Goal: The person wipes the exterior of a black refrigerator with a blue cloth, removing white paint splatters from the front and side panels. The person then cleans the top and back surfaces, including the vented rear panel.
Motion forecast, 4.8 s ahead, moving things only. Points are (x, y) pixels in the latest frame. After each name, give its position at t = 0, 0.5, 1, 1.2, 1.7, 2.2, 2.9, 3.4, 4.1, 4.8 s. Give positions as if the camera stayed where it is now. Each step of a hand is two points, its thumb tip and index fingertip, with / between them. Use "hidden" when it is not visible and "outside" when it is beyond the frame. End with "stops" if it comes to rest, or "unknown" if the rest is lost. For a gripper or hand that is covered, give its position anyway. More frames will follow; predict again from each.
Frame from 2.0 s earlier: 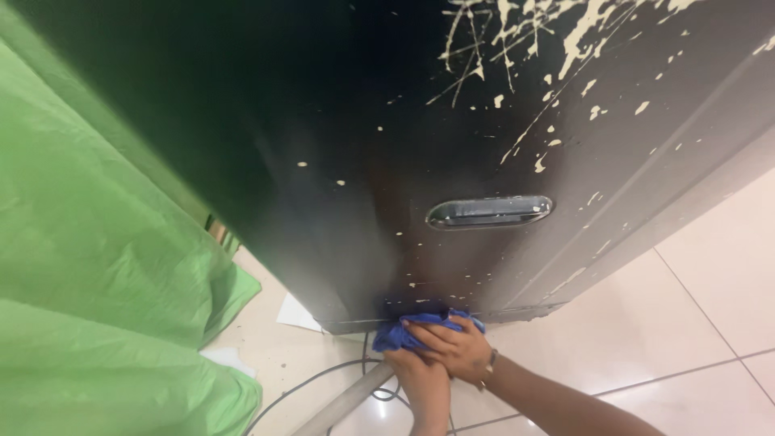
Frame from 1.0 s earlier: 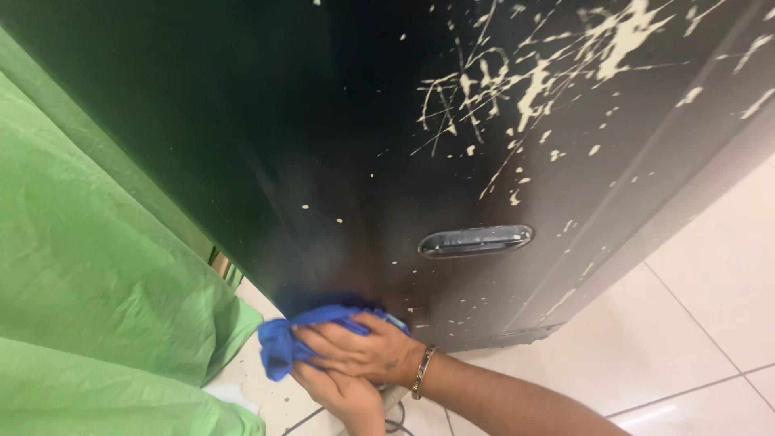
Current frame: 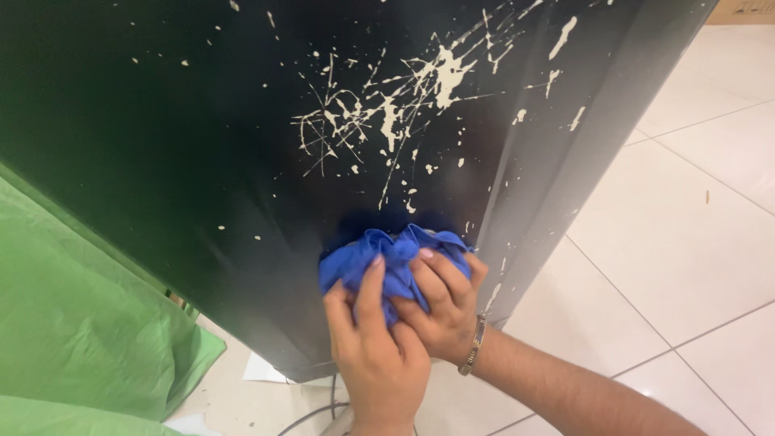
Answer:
blue cloth: (395, 264) (417, 255) (412, 268) (414, 264) (433, 260) (423, 257) (371, 246) (419, 246) (341, 278) (393, 237)
left hand: (392, 321)/(371, 271) (423, 313)/(403, 250) (424, 314)/(412, 258) (424, 316)/(411, 259) (423, 309)/(421, 251) (422, 308)/(410, 248) (366, 307)/(336, 241) (425, 298)/(413, 232) (332, 327)/(303, 274) (400, 296)/(376, 249)
right hand: (387, 308)/(389, 290) (417, 300)/(423, 268) (409, 314)/(416, 278) (411, 313)/(417, 272) (435, 323)/(436, 266) (425, 314)/(427, 265) (354, 299)/(350, 267) (406, 282)/(414, 260) (321, 325)/(319, 302) (385, 279)/(384, 250)

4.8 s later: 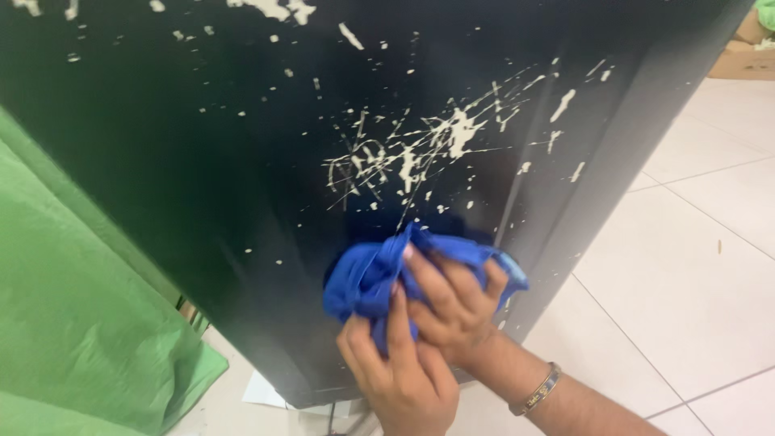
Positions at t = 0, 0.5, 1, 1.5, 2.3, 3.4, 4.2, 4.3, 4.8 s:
blue cloth: (414, 276) (498, 358) (565, 302) (215, 166) outside outside (116, 389) (131, 386) (182, 417)
left hand: (418, 337)/(397, 288) (507, 407)/(467, 367) (598, 391)/(546, 315) (257, 316)/(128, 158) outside outside outside/(62, 417) outside/(68, 419) outside
right hand: (404, 318)/(404, 288) (501, 374)/(480, 368) (551, 331)/(561, 322) (206, 157)/(237, 112) outside outside outside/(97, 431) outside outside

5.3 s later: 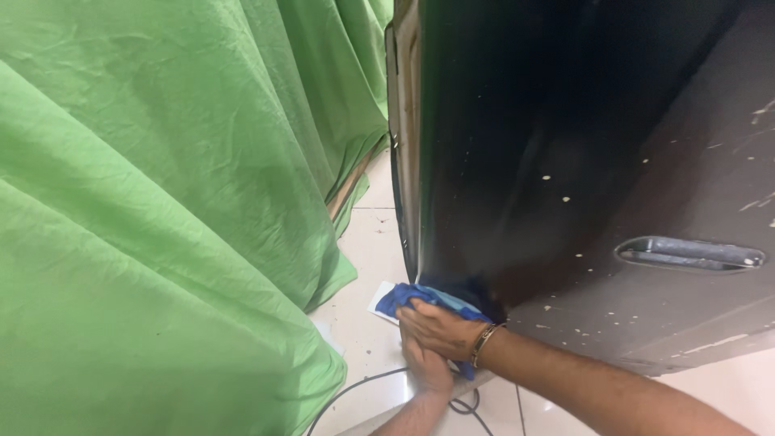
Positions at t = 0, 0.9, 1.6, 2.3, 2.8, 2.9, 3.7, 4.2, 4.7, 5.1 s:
blue cloth: (436, 309) outside (503, 239) (560, 221) outside outside outside outside outside outside
left hand: (420, 328)/(404, 304) (522, 22)/outside (484, 260)/(478, 226) (534, 243)/(534, 212) outside outside outside outside outside outside
right hand: (426, 337)/(405, 316) (563, 23)/outside (475, 281)/(465, 260) (515, 262)/(507, 248) outside outside outside outside outside outside

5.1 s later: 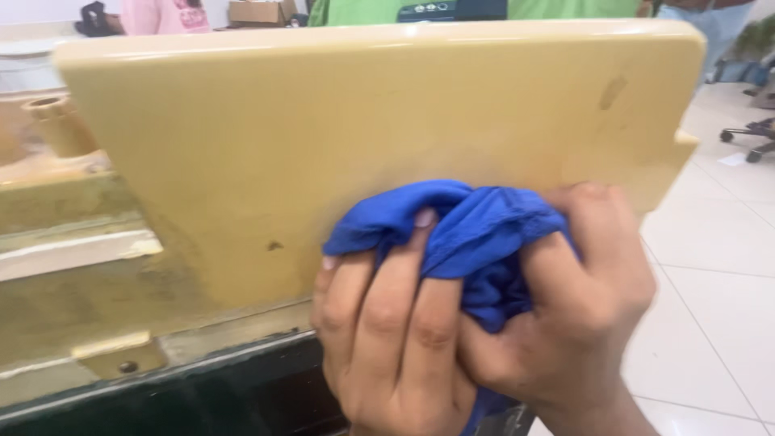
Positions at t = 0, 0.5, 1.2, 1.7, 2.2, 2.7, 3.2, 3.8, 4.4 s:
blue cloth: (460, 248) (519, 237) (487, 270) (501, 264) (533, 267) (606, 157) (327, 303) (174, 311) (440, 320)
left hand: (446, 270)/(441, 225) (509, 266)/(510, 219) (502, 315)/(456, 241) (479, 337)/(445, 221) (486, 356)/(463, 236) (511, 256)/(506, 155) (254, 371)/(168, 343) (121, 427)/outside (410, 343)/(365, 299)
right hand: (444, 251)/(488, 199) (498, 244)/(578, 210) (469, 297)/(513, 226) (485, 301)/(523, 225) (511, 318)/(540, 218) (518, 166)/(594, 86) (203, 396)/(195, 340) outside/(34, 363) (398, 353)/(400, 295)

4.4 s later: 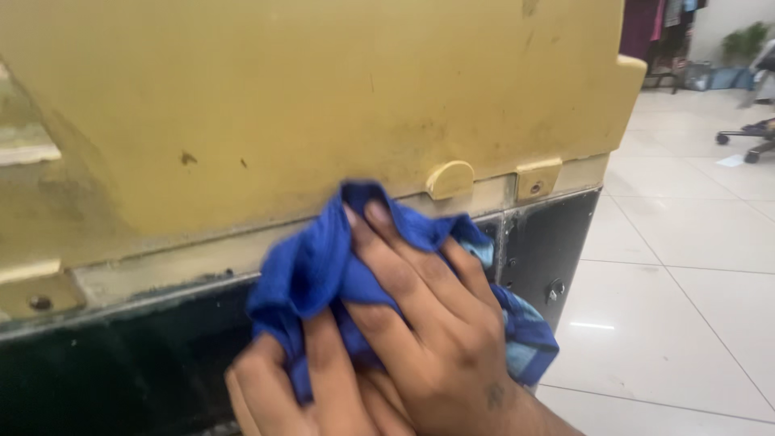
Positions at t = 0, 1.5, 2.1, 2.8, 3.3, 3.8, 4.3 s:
blue cloth: (381, 285) (193, 355) (243, 296) (353, 365) (246, 400) (361, 384) (163, 432)
left hand: (360, 315)/(312, 273) (152, 429)/(85, 391) (188, 374)/(168, 330) (324, 421)/(317, 385) outside/(199, 414) (351, 427)/(346, 387) outside
right hand: (335, 310)/(335, 256) (145, 404)/(131, 366) (200, 312)/(237, 283) (293, 386)/(316, 362) (214, 422)/(220, 387) (355, 357)/(366, 365) outside/(150, 413)

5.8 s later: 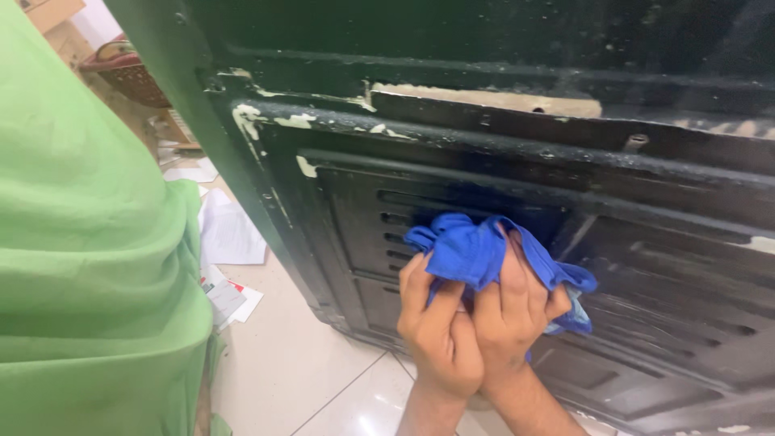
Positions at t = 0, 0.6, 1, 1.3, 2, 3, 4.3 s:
blue cloth: (494, 264) (437, 267) (457, 287) (394, 278) (417, 299) (679, 363) outside
left hand: (459, 310)/(459, 261) (410, 303)/(407, 262) (425, 325)/(427, 285) (361, 306)/(359, 269) (388, 324)/(388, 289) (686, 408)/(675, 363) outside
right hand: (468, 278)/(482, 254) (420, 282)/(421, 281) (429, 287)/(442, 272) (372, 290)/(371, 279) (401, 306)/(402, 297) (640, 360)/(670, 354) outside

